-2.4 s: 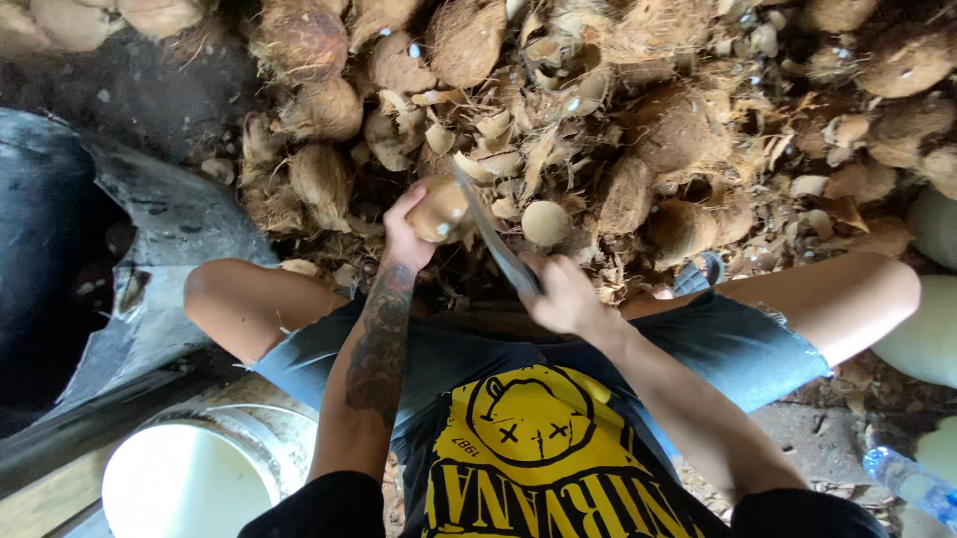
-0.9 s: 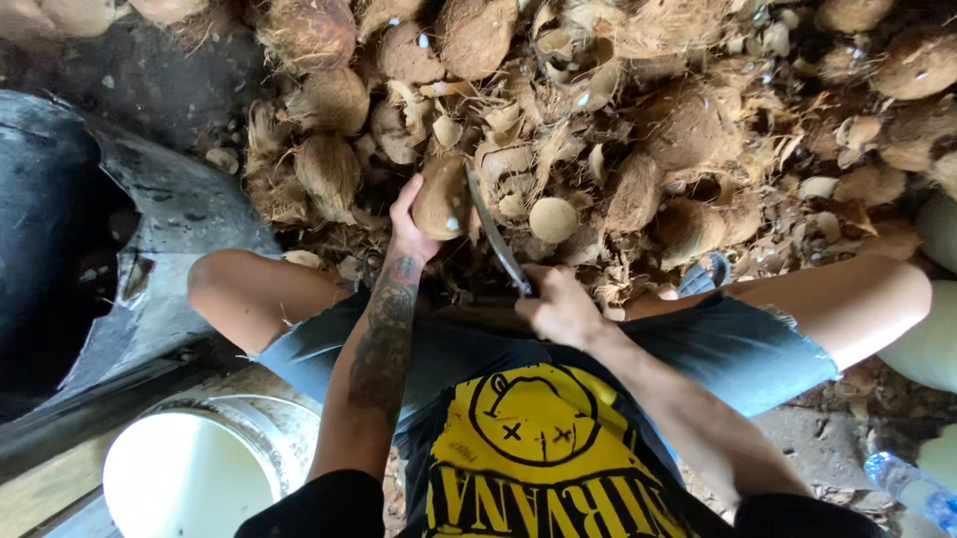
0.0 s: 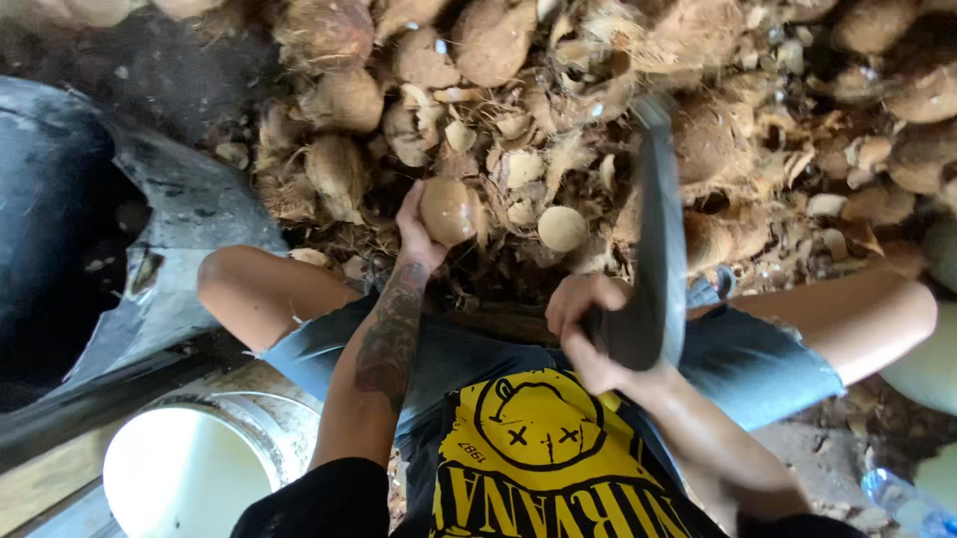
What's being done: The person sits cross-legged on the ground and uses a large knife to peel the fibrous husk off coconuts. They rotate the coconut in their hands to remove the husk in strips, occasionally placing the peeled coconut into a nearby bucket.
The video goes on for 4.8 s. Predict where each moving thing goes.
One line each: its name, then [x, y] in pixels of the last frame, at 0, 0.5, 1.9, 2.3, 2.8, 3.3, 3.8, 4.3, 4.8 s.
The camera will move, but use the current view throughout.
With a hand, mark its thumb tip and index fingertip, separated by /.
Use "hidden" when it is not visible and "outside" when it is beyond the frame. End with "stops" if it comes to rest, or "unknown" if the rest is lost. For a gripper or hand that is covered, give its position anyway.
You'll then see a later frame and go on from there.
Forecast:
large curved knife: [655, 247] [498, 243] [547, 280] [541, 270] [525, 224] [512, 244] [511, 227] [544, 178] [550, 44]
smooth tan coconut with white spots: [449, 211] [449, 198] [452, 201] [446, 196] [435, 192] [444, 198] [442, 193] [440, 191] [459, 201]
left hand: [421, 185]/[443, 186] [421, 177]/[440, 186] [423, 177]/[449, 179] [412, 171]/[449, 171] [396, 173]/[446, 170] [412, 172]/[439, 175] [403, 172]/[436, 172] [405, 169]/[431, 168] [431, 167]/[456, 173]
right hand: [551, 323]/[565, 342] [527, 319]/[529, 311] [528, 321]/[530, 323] [537, 320]/[539, 323] [544, 312]/[546, 305] [531, 310]/[535, 301] [528, 295]/[533, 285] [536, 249]/[549, 246] [534, 127]/[563, 104]

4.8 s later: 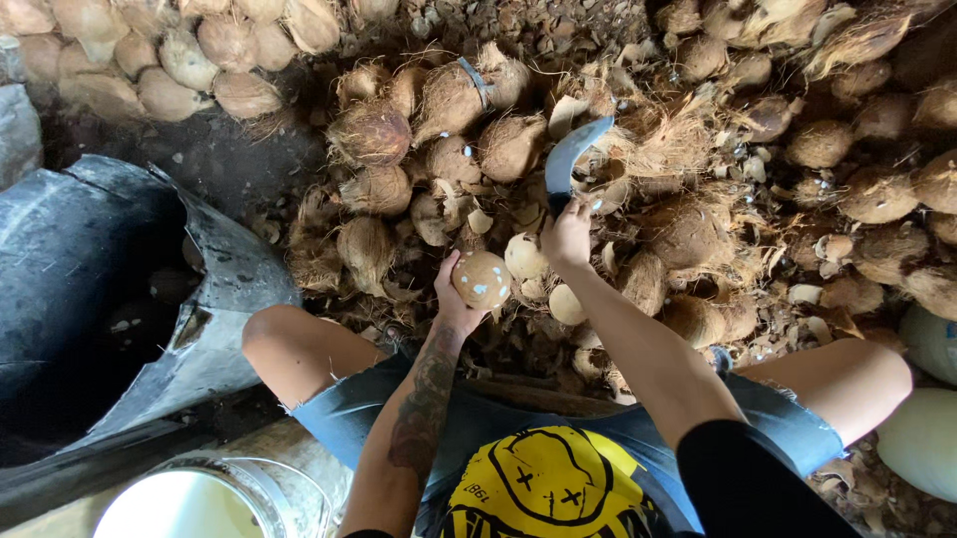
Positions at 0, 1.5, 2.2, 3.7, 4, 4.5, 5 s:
large curved knife: [565, 155] [468, 179] [468, 179] [567, 175] [627, 171] [719, 202] [655, 220]
smooth tan coconut with white spots: [481, 279] [154, 308] hidden hidden hidden hidden hidden
left hand: [459, 249]/[479, 255] [205, 335]/[203, 353] [162, 339]/[148, 350] [555, 259]/[545, 217] [578, 281]/[599, 253] [572, 311]/[588, 272] [455, 302]/[474, 283]
right hand: [549, 219]/[573, 201] [189, 320]/[136, 314] [186, 325]/[201, 321] [547, 261]/[571, 229] [615, 257]/[618, 240] [708, 282]/[706, 267] [662, 296]/[666, 286]

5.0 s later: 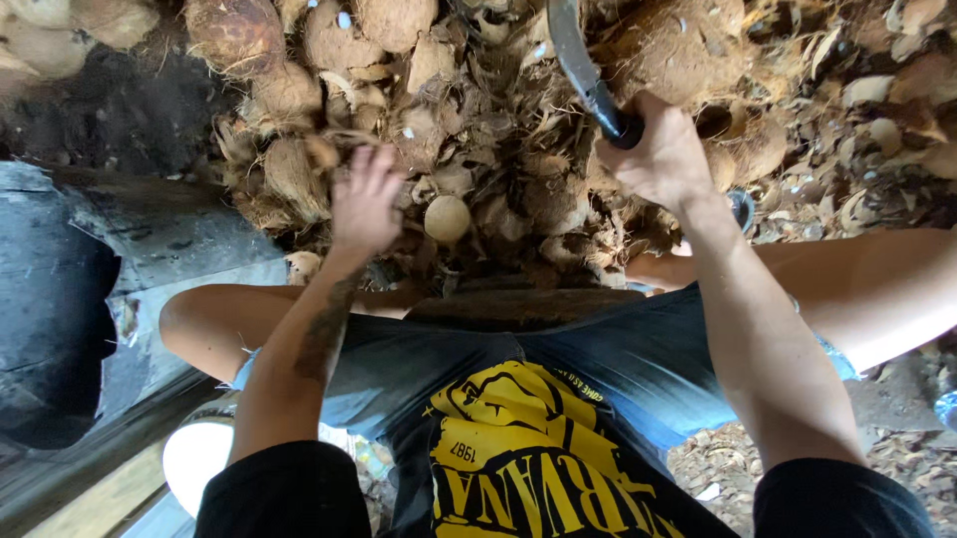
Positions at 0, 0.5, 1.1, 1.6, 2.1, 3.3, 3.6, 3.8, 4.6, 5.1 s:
large curved knife: [573, 57] [583, 67] [590, 79] [620, 72] [594, 77] [509, 206] [519, 102] [498, 101] outside outside
fibrous brown coconut: [559, 206] [559, 206] [559, 206] [562, 205] [421, 184] [414, 209] [423, 268] [430, 273] [384, 231] [340, 201]
fibrous husk strip: hidden hidden hidden hidden [483, 133] [478, 143] [496, 207] [481, 218] outside [466, 40]
left hand: [392, 213]/[407, 185] [547, 234]/[559, 162] [494, 228]/[513, 217] [539, 200]/[599, 176] [373, 144]/[415, 124] [387, 183]/[418, 169] [436, 257]/[467, 182] [475, 289]/[472, 242] [365, 208]/[406, 174] [303, 200]/[335, 152]
right hand: [614, 158]/[618, 144] [604, 134]/[631, 135] [647, 153]/[648, 140] [655, 143]/[657, 144] [596, 171]/[616, 158] [509, 249]/[513, 258] [486, 210]/[503, 180] [484, 216]/[510, 173] outside [524, 113]/[536, 77]

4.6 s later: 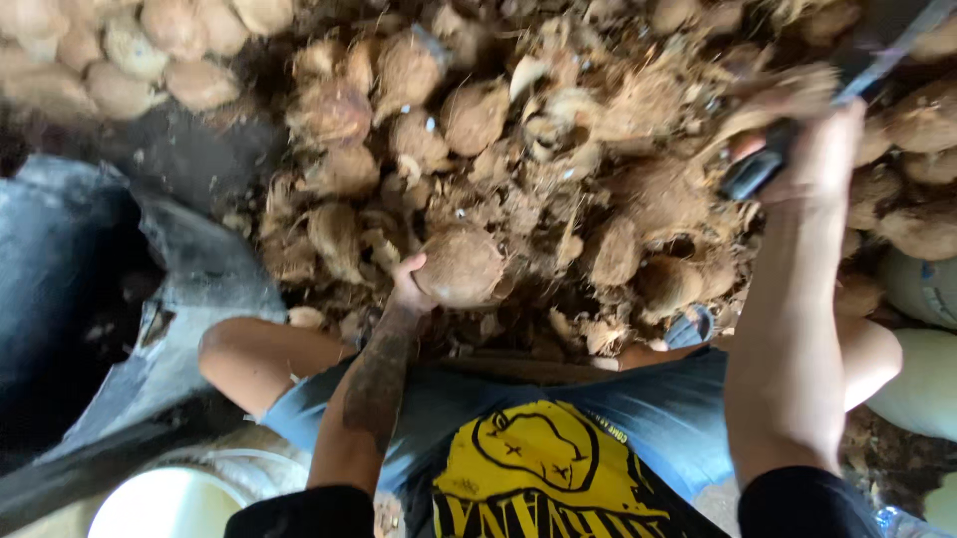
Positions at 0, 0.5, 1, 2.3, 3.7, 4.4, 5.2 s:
large curved knife: [852, 75] [597, 100] [641, 243] [514, 273] [628, 244] [618, 309] [525, 292]
fibrous brown coconut: [461, 266] [430, 236] [446, 242] [457, 246] [451, 255] [444, 252] [446, 249]
fibrous husk strip: [778, 102] [559, 143] stops
left hand: [423, 256]/[459, 237] [371, 240]/[401, 210] [403, 229]/[435, 220] [429, 237]/[452, 229] [408, 233]/[443, 226] [399, 242]/[437, 231] [397, 244]/[429, 237]
right hand: [758, 106]/[765, 115] [582, 198]/[596, 176] [535, 337]/[546, 336] [525, 345]/[537, 355] [565, 328]/[567, 345] [536, 343]/[533, 341] [539, 361]/[543, 355]

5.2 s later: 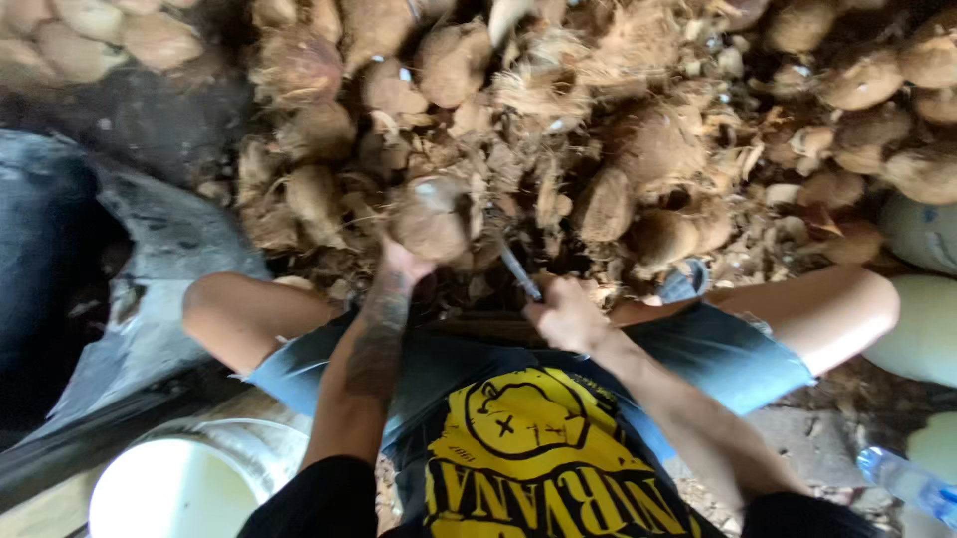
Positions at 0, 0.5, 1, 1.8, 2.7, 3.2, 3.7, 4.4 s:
large curved knife: [511, 262] [527, 307] [578, 338] [509, 267] [689, 322] [612, 243] [538, 246] [654, 310]
left hand: [379, 217]/[413, 208] [388, 205]/[429, 209] [385, 208]/[433, 213] [391, 206]/[422, 192] [397, 210]/[421, 206] [411, 215]/[429, 209] [394, 208]/[421, 203] [379, 203]/[413, 202]
right hand: [528, 332]/[532, 325] [525, 332]/[529, 333] [526, 318]/[531, 327] [518, 318]/[527, 331] [522, 308]/[528, 308] [519, 308]/[519, 326] [525, 306]/[542, 287] [534, 319]/[534, 324]

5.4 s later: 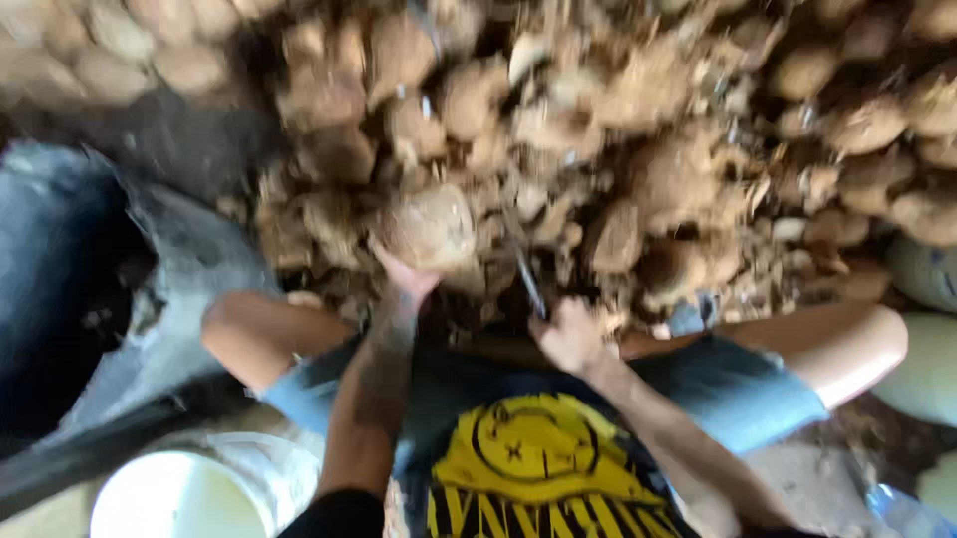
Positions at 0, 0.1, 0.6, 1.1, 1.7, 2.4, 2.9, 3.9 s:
large curved knife: [523, 266] [541, 279] [529, 274] [520, 293] [524, 275] [533, 298] [550, 285] [500, 273]
fibrous brown coconut: [431, 229] [437, 244] [438, 246] [447, 248] [444, 250] [442, 235] [433, 248] [448, 242]
left hand: [380, 235]/[414, 217] [385, 226]/[419, 219] [387, 237]/[432, 230] [417, 244]/[422, 230] [388, 229]/[438, 214] [395, 229]/[419, 209] [383, 231]/[415, 217] [411, 226]/[431, 221]
right hand: [532, 346]/[539, 358] [539, 340]/[541, 348] [539, 333]/[541, 331] [534, 352]/[533, 351] [533, 339]/[538, 342] [521, 385]/[523, 390] [539, 326]/[541, 342] [520, 359]/[530, 361]

